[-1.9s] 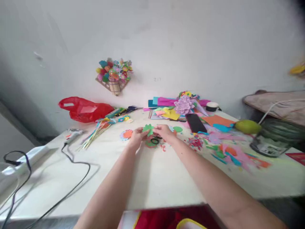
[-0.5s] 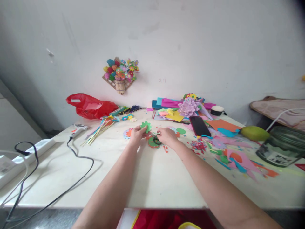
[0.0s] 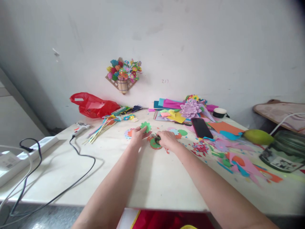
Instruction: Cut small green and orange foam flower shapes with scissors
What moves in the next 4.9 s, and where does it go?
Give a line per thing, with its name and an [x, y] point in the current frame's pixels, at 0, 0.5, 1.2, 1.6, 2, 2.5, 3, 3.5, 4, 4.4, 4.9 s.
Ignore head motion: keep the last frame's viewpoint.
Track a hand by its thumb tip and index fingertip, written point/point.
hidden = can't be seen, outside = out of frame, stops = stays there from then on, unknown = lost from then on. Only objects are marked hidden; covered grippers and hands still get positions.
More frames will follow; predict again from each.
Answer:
black-handled scissors: [156, 138] [157, 128] stops
left hand: [149, 125]/[147, 127] [147, 125]/[146, 126] [153, 126]/[152, 130] [155, 127]/[153, 129] [152, 127]/[150, 127] [152, 128]/[150, 128] stops
right hand: [161, 141]/[157, 138] [160, 135]/[158, 128] [152, 131]/[155, 127] [154, 130]/[156, 127] [153, 129]/[155, 129] [155, 132]/[156, 135] [157, 132]/[158, 136] [157, 130]/[157, 136] [157, 131]/[157, 136] [157, 132]/[157, 136] [157, 133]/[159, 137]

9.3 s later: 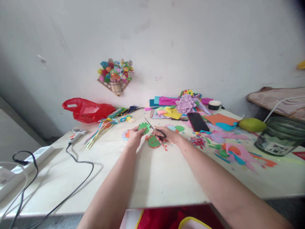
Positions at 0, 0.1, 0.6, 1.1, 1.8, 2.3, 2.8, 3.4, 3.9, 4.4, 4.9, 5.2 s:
green foam flower cutout: [144, 128] [144, 128] [144, 127] [143, 127] [143, 127] [142, 127] [145, 128] [145, 128] [148, 130] [152, 135] [152, 134] [150, 133]
black-handled scissors: [154, 129] [154, 129] [154, 129] [154, 130] [154, 131] [154, 131] [154, 129] [154, 129] [155, 128] [158, 124] stops
left hand: [147, 128]/[145, 127] [147, 128]/[145, 127] [146, 127]/[145, 127] [145, 127]/[144, 126] [144, 127]/[143, 126] [144, 127]/[143, 126] [148, 129]/[147, 128] [147, 128]/[147, 128] [148, 129]/[149, 130] [153, 134]/[153, 136] [153, 134]/[151, 135] [151, 131]/[148, 132]
right hand: [152, 132]/[154, 136] [152, 132]/[154, 136] [152, 132]/[155, 135] [152, 133]/[155, 137] [153, 134]/[156, 137] [153, 134]/[157, 137] [154, 131]/[155, 135] [154, 130]/[154, 135] [154, 131]/[155, 135] [156, 131]/[155, 125] stops

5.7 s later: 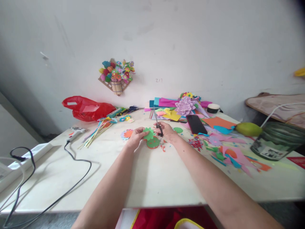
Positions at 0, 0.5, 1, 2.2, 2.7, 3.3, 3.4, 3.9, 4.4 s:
black-handled scissors: [157, 124] [157, 125] [157, 125] [153, 130] stops
right hand: [153, 130]/[155, 125] [153, 130]/[154, 125] [154, 130]/[154, 126] [152, 133]/[154, 137] [152, 133]/[154, 137] [150, 134]/[152, 136] stops

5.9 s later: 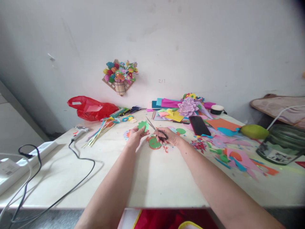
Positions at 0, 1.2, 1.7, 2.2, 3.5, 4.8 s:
green foam flower cutout: [143, 126] [150, 133] [150, 130] [146, 127] stops
left hand: [146, 127]/[145, 127] [151, 133]/[151, 133] [152, 133]/[151, 132] [147, 129]/[147, 128] stops
right hand: [154, 133]/[156, 136] [155, 132]/[156, 128] [156, 133]/[155, 127] [154, 133]/[156, 136] [154, 136]/[157, 139] [156, 131]/[158, 135]

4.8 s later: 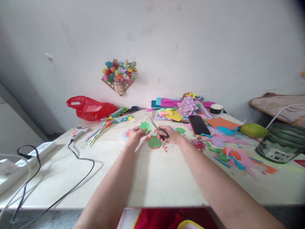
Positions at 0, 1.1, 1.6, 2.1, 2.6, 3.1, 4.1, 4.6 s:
right hand: [155, 131]/[157, 134] [155, 132]/[155, 134] [153, 134]/[155, 136] [152, 134]/[154, 137] [151, 133]/[153, 136] [151, 133]/[153, 136] [151, 136]/[155, 138] [154, 133]/[157, 138]

